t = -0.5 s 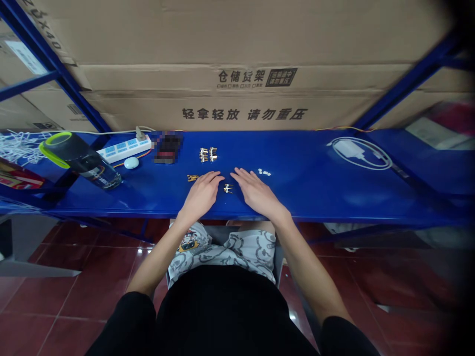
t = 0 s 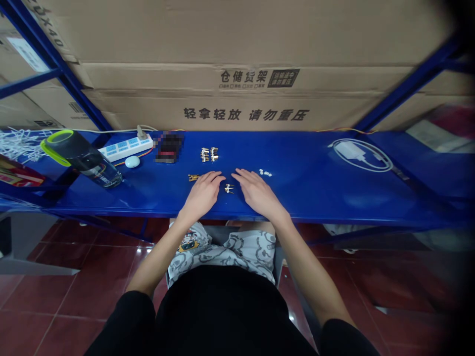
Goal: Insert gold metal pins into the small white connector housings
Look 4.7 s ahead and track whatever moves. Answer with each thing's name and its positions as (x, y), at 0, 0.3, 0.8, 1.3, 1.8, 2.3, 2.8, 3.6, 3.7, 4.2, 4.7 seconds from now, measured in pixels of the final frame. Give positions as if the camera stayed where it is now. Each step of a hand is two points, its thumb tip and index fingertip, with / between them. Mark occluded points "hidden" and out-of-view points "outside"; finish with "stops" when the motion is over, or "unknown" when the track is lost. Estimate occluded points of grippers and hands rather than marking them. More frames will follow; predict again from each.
gold metal pin: hidden hidden hidden hidden hidden (191, 182) (193, 182) (226, 180) (227, 179) (228, 182) (229, 183)
small white connector housing: hidden hidden (260, 171) (261, 171) (254, 175) (253, 174) (252, 174) (235, 179) (235, 178) (233, 182) (232, 182)
left hand: (217, 184)/(226, 179) (217, 184)/(226, 179) (196, 177)/(198, 175) (187, 181)/(190, 179) (188, 181)/(191, 179) (189, 184)/(193, 183) (194, 183)/(194, 184) (222, 180)/(224, 180) (223, 179)/(225, 180) (225, 181)/(227, 183) (227, 183)/(229, 185)
right hand: (243, 184)/(231, 175) (245, 182)/(234, 174) (272, 170)/(263, 166) (265, 172)/(260, 170) (258, 174)/(254, 176) (256, 175)/(253, 177) (255, 174)/(252, 176) (238, 181)/(234, 181) (239, 181)/(234, 180) (236, 184)/(232, 184) (237, 185)/(231, 185)

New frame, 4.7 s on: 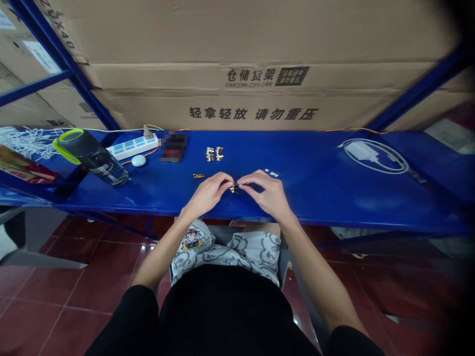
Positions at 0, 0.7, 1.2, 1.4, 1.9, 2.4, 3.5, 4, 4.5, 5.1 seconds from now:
left hand: (233, 183)/(234, 185) (232, 183)/(235, 186) (233, 184)/(235, 187) (233, 184)/(235, 187) (233, 185)/(235, 187) (236, 187)/(237, 188) (240, 188)/(237, 188) (224, 179)/(230, 177) (219, 184)/(230, 180) (216, 187)/(231, 178)
right hand: (242, 185)/(236, 185) (241, 187)/(234, 187) (241, 187)/(236, 188) (241, 188)/(238, 191) (242, 188)/(237, 188) (241, 189)/(238, 188) (241, 188)/(237, 187) (245, 178)/(240, 179) (240, 180)/(235, 181) (249, 183)/(241, 174)

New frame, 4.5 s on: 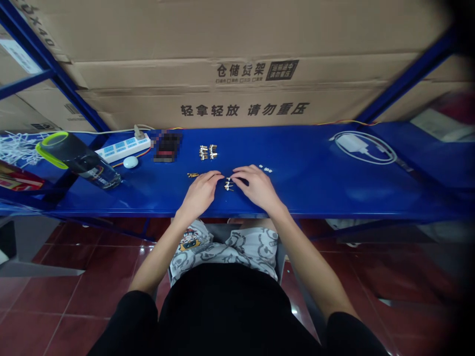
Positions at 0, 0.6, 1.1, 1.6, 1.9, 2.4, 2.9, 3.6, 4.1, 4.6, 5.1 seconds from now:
white connector with gold pin: (229, 184) (229, 184) (229, 184) (229, 184) (229, 184) (229, 184) (229, 184) (229, 184) (228, 184) (225, 168) (222, 155)
right hand: (234, 178)/(229, 178) (243, 180)/(235, 171) (243, 180)/(236, 171) (244, 180)/(237, 171) (243, 179)/(236, 171) (243, 180)/(237, 171) (243, 180)/(235, 171) (226, 189)/(220, 176) (226, 192)/(220, 180) (229, 180)/(221, 177) (223, 152)/(217, 150)

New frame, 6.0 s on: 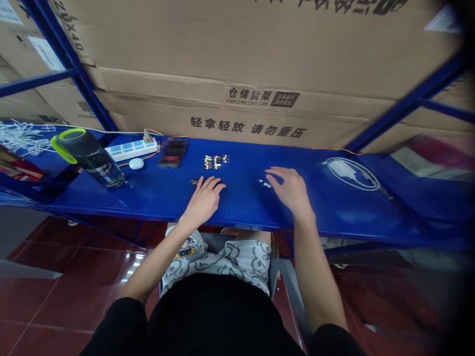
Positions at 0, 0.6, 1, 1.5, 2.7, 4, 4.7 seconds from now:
gold metal pin: hidden hidden (208, 185) (209, 184) (222, 199) (235, 192) (234, 192)
left hand: (216, 193)/(225, 186) (215, 192)/(228, 186) (202, 190)/(205, 182) (207, 197)/(208, 184) (218, 196)/(223, 196) (233, 194)/(233, 192) (234, 194)/(233, 194)
right hand: (268, 174)/(265, 170) (255, 186)/(250, 186) (245, 191)/(240, 193) (244, 191)/(240, 192) (244, 193)/(238, 194) (241, 198)/(236, 193) (242, 194)/(236, 191)

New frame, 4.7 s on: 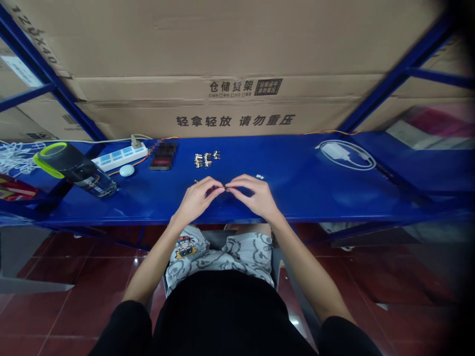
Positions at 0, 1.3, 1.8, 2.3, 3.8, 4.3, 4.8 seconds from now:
gold metal pin: (225, 188) (225, 191) (227, 191) hidden (224, 200) stops
small white connector housing: (226, 188) (228, 190) (228, 191) hidden (221, 199) stops
left hand: (224, 190)/(224, 190) (224, 191)/(224, 193) (225, 192)/(225, 194) (226, 194)/(224, 195) (210, 191)/(223, 186) stops

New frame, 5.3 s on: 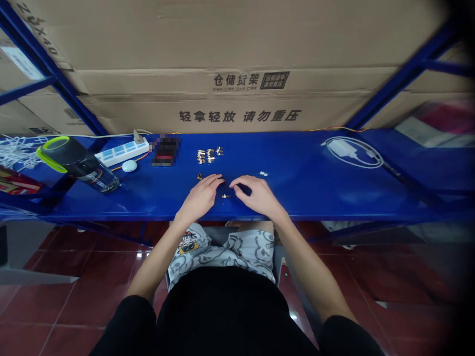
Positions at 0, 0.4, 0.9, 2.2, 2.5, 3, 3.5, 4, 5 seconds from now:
gold metal pin: (200, 177) (200, 177) hidden (214, 181) (214, 181) (217, 182) (225, 181) stops
small white connector housing: (261, 173) (261, 173) (261, 173) (239, 179) (234, 178) (235, 178) (229, 181) stops
left hand: (214, 189)/(225, 181) (214, 189)/(225, 182) (212, 183)/(222, 177) (211, 182)/(212, 182) (211, 183)/(210, 181) (212, 182)/(214, 184) (222, 182)/(224, 182) (223, 183)/(224, 183) (225, 186)/(225, 186)
right hand: (235, 187)/(228, 188) (228, 196)/(227, 198) (228, 193)/(226, 196) (242, 179)/(239, 180) (237, 180)/(232, 180) (237, 180)/(232, 179) (231, 182)/(229, 180) (231, 182)/(230, 180) (230, 186)/(227, 185)

